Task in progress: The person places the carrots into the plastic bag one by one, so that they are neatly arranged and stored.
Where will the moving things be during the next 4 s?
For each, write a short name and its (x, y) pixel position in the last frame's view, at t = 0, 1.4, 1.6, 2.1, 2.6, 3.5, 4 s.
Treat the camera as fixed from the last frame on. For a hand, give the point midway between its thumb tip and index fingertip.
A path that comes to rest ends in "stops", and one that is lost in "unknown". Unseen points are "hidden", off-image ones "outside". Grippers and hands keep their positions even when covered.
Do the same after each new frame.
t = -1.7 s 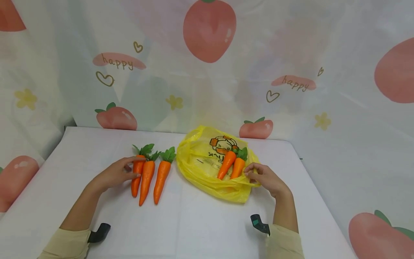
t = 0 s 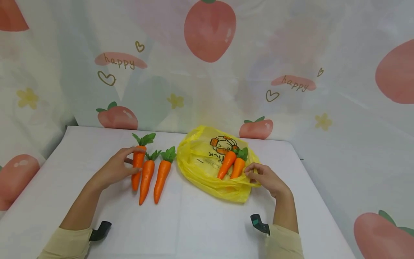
orange toy carrot with green leaves: (138, 164) (165, 164) (172, 164) (187, 166) (196, 167) (205, 163) (210, 160)
left hand: (152, 160) (181, 162) (186, 163) (201, 166) (210, 165) (219, 162) (222, 158)

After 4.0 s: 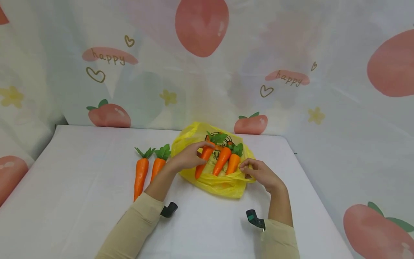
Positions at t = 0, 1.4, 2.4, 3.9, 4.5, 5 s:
orange toy carrot with green leaves: (204, 157) (213, 156) stops

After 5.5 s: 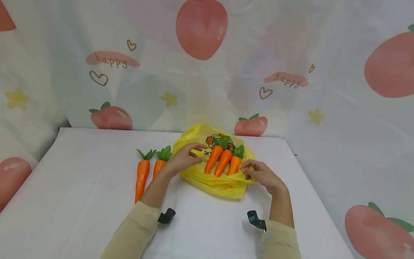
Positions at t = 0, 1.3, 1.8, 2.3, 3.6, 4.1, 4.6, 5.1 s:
left hand: (214, 153) (182, 157) (162, 154) (154, 154) (154, 164) (154, 166) (154, 164) (152, 161)

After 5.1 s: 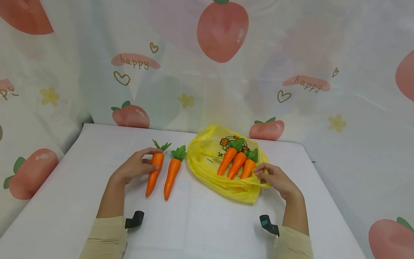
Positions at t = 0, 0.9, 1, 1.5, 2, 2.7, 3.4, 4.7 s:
orange toy carrot with green leaves: (155, 170) (163, 171) (164, 171) (170, 173) (178, 172) (194, 173) (206, 174) (214, 162)
left hand: (168, 159) (176, 159) (178, 159) (184, 162) (193, 162) (209, 164) (220, 166) (227, 154)

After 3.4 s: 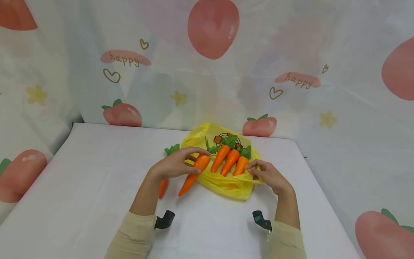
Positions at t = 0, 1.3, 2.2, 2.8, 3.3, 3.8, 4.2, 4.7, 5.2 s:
orange toy carrot with green leaves: (197, 171) (205, 160) (208, 156) (210, 153) stops
left hand: (213, 163) (220, 151) (222, 148) (224, 145) (224, 145) (225, 143) (225, 144) stops

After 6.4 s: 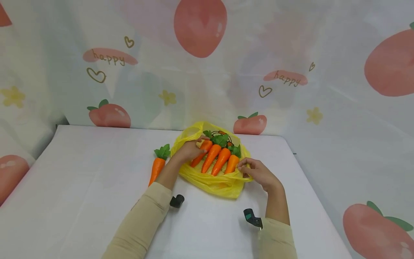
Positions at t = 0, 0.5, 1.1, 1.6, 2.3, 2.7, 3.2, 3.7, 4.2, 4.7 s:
left hand: (215, 146) (215, 148) (214, 152) (205, 155) (186, 155) (177, 155) (165, 154) (164, 159) (166, 162) (168, 165)

